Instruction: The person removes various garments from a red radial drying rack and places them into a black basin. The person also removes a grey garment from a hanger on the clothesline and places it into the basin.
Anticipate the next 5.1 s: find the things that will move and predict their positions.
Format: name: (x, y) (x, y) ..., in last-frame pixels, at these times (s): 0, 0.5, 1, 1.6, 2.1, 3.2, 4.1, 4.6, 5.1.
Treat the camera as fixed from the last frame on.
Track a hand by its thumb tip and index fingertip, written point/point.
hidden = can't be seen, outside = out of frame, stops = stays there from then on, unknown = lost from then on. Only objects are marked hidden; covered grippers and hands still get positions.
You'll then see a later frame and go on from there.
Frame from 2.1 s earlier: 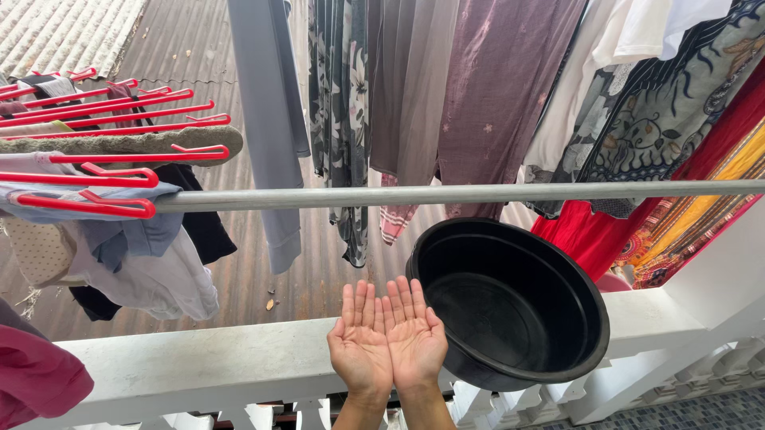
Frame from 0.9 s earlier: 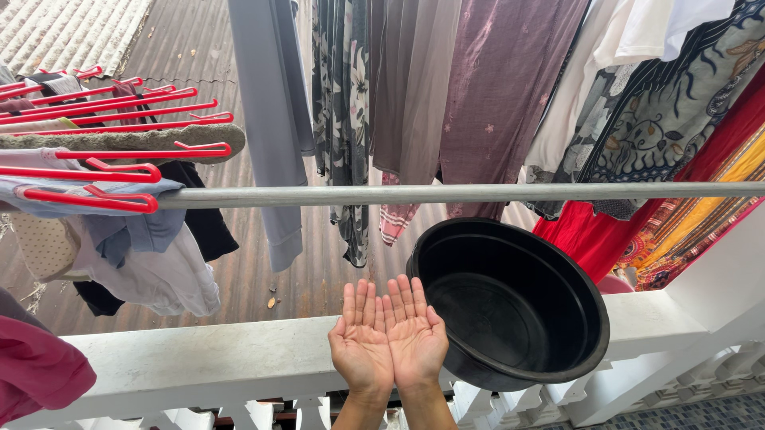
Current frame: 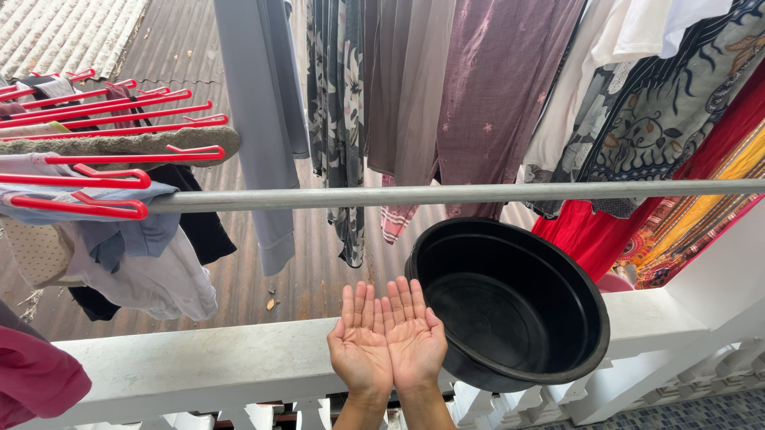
pink sports bra: (36, 375) (36, 375) (36, 375) (36, 375) outside outside outside outside outside
left hand: (340, 321)/(350, 287) (339, 322)/(350, 287) (337, 321)/(343, 310) (244, 345)/(250, 334) (39, 366)/outside (53, 387)/(70, 396) (63, 387)/(54, 369) (52, 393)/(37, 368) (44, 391)/(24, 370)
right hand: (428, 309)/(411, 278) (426, 310)/(408, 280) (397, 306)/(388, 305) (301, 310)/(292, 316) (77, 293)/(67, 282) outside outside outside outside

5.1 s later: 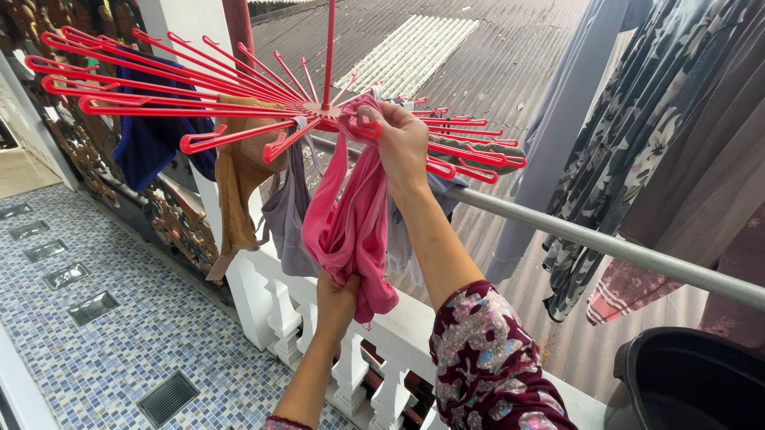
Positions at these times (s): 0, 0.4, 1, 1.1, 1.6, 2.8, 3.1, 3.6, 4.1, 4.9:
pink sports bra: (351, 221) (354, 212) (399, 270) (417, 278) (624, 374) outside stops
left hand: (356, 273)/(354, 255) (359, 270)/(358, 249) (400, 286)/(406, 278) (419, 295)/(422, 281) (594, 379)/(605, 363) outside outside/(637, 429) (560, 362)/(567, 353) (443, 273)/(449, 260) (452, 251)/(412, 214)
right hand: (364, 108)/(363, 105) (381, 91)/(380, 79) (437, 273)/(444, 260) (452, 281)/(457, 266) (654, 382)/(661, 370) outside outside (701, 384)/(735, 380) (471, 221)/(484, 202) (431, 191)/(423, 188)

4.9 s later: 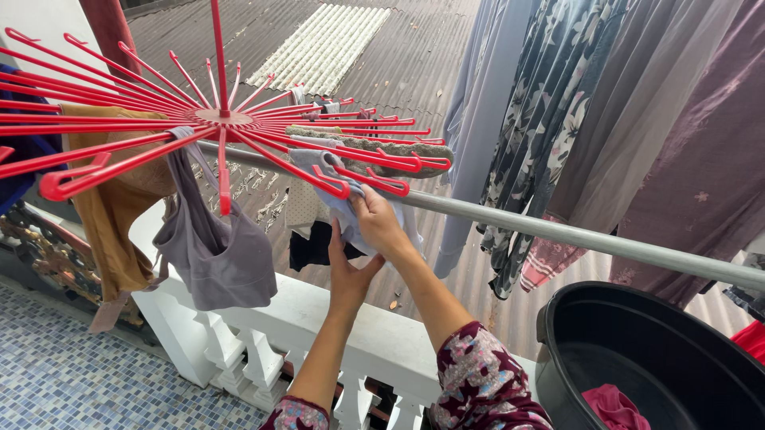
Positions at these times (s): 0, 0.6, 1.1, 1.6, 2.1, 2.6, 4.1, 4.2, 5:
grey sports bra: (218, 248) (218, 248) (218, 248) (227, 238) (277, 249) (315, 237) (297, 254) (304, 256) (356, 295)
light blue underwear: (353, 213) (337, 236) (339, 253) (389, 171) stops
left hand: (382, 255)/(337, 222) (354, 266)/(354, 264) (320, 279)/(294, 260) (255, 273)/(237, 264) (284, 266)/(281, 266) (237, 213)/(181, 147) (362, 235)/(368, 173) (360, 237)/(369, 174) (300, 197)/(273, 177)
right hand: (352, 196)/(343, 193) (347, 233)/(342, 212) (349, 233)/(356, 215) (307, 254)/(315, 238) (309, 254)/(307, 243) (356, 230)/(347, 218) (350, 191)/(342, 173) (383, 172)/(365, 154) (394, 206)/(394, 199)

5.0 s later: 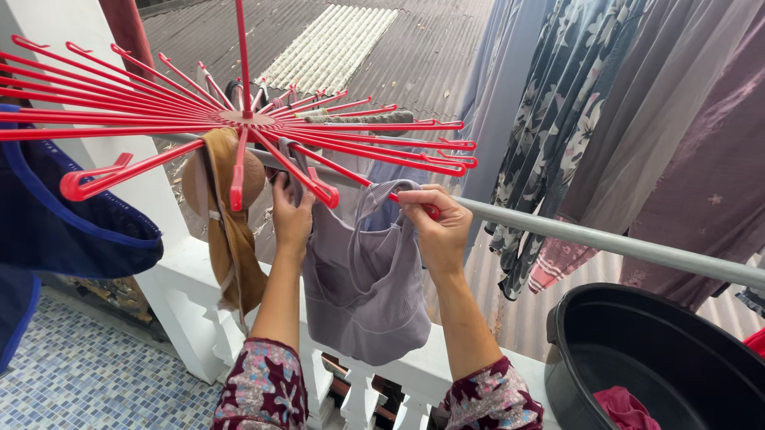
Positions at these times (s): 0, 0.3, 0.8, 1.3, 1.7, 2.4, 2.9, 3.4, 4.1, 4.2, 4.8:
grey sports bra: (365, 287) (382, 295) (388, 301) (392, 301) (393, 294) (436, 317) (533, 338) (611, 365) (667, 401) (647, 396) (626, 422)
left hand: (310, 191)/(284, 171) (335, 201)/(330, 186) (394, 219)/(381, 193) (403, 231)/(396, 195) (387, 222)/(370, 194) (401, 215)/(387, 168) (517, 333)/(507, 304) (584, 314)/(585, 314) (593, 349)/(584, 349) (582, 343)/(578, 341) (417, 262)/(421, 254)
right hand: (403, 199)/(403, 192) (397, 198)/(404, 170) (402, 204)/(383, 177) (399, 188)/(389, 179) (397, 183)/(382, 177) (510, 214)/(495, 199) (536, 255)/(528, 240) (626, 362)/(636, 321) (701, 404)/(741, 420) (693, 382)/(713, 382) (454, 259)/(452, 252)

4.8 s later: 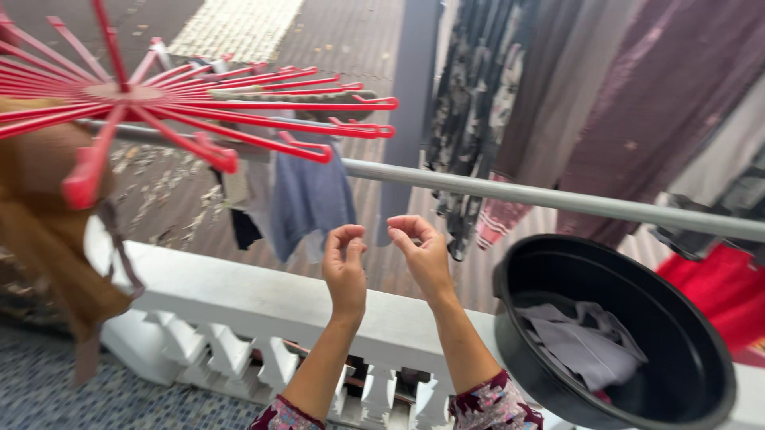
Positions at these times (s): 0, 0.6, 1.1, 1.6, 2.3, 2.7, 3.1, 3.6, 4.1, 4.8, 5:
tan padded bra: (48, 227) (48, 227) outside (56, 194) (141, 190) (184, 200) (206, 190) (242, 273) (254, 300) (302, 246) (287, 243)
red radial drying rack: (124, 96) (124, 96) (124, 96) (124, 96) (127, 102) (137, 104) (148, 96) (147, 91) stops
left hand: (356, 239)/(360, 231) (82, 255)/outside (145, 245)/(121, 237) (239, 245)/(235, 214) (98, 167)/(0, 90) (158, 195)/(125, 131) (199, 215)/(189, 165) (229, 202)/(219, 157) (244, 208)/(239, 171) (250, 209)/(246, 189) (249, 213)/(247, 189)
right hand: (392, 232)/(391, 225) (226, 230)/(224, 217) (148, 219)/(161, 189) (165, 136)/(168, 121) (222, 121)/(217, 117) (224, 106)/(233, 121) (275, 90)/(266, 77) (332, 180)/(327, 178) (307, 223)/(273, 158) (300, 145)/(275, 146) (298, 155)/(280, 135)

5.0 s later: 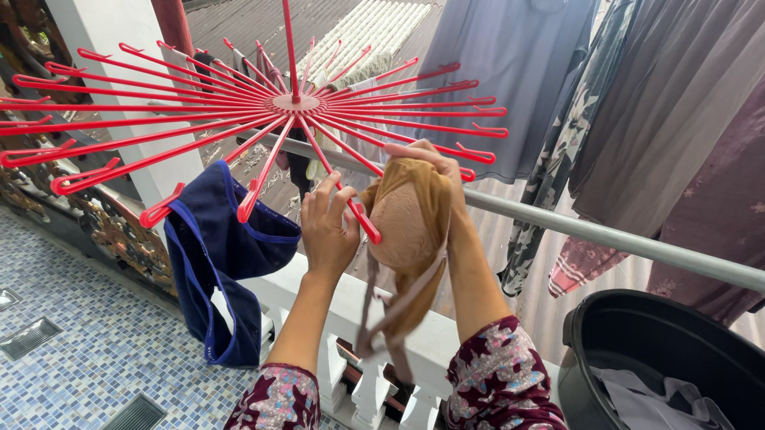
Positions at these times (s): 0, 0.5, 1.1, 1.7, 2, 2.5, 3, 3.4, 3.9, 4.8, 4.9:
tan padded bra: (409, 225) (445, 276) (463, 264) (619, 294) outside (728, 408) (613, 363) stops
red radial drying rack: (295, 104) (301, 106) (310, 112) (276, 113) (276, 113) (276, 113) (276, 113) (276, 113) (276, 113) (292, 121) (299, 119)
left hand: (347, 212)/(351, 191) (353, 200)/(354, 165) (365, 172)/(337, 111) (552, 337)/(557, 320) (616, 410)/(632, 405) (630, 364)/(603, 357) (560, 315)/(565, 310) (407, 243)/(407, 229) (256, 216)/(242, 191) (116, 227)/(37, 218) (129, 224)/(24, 222)
right hand: (403, 166)/(390, 148) (430, 228)/(419, 216) (463, 225)/(459, 207) (679, 260)/(658, 250) outside outside (672, 307)/(673, 300) (458, 235)/(454, 227) (276, 164)/(295, 118) (380, 123)/(383, 112) (402, 121)/(408, 107)

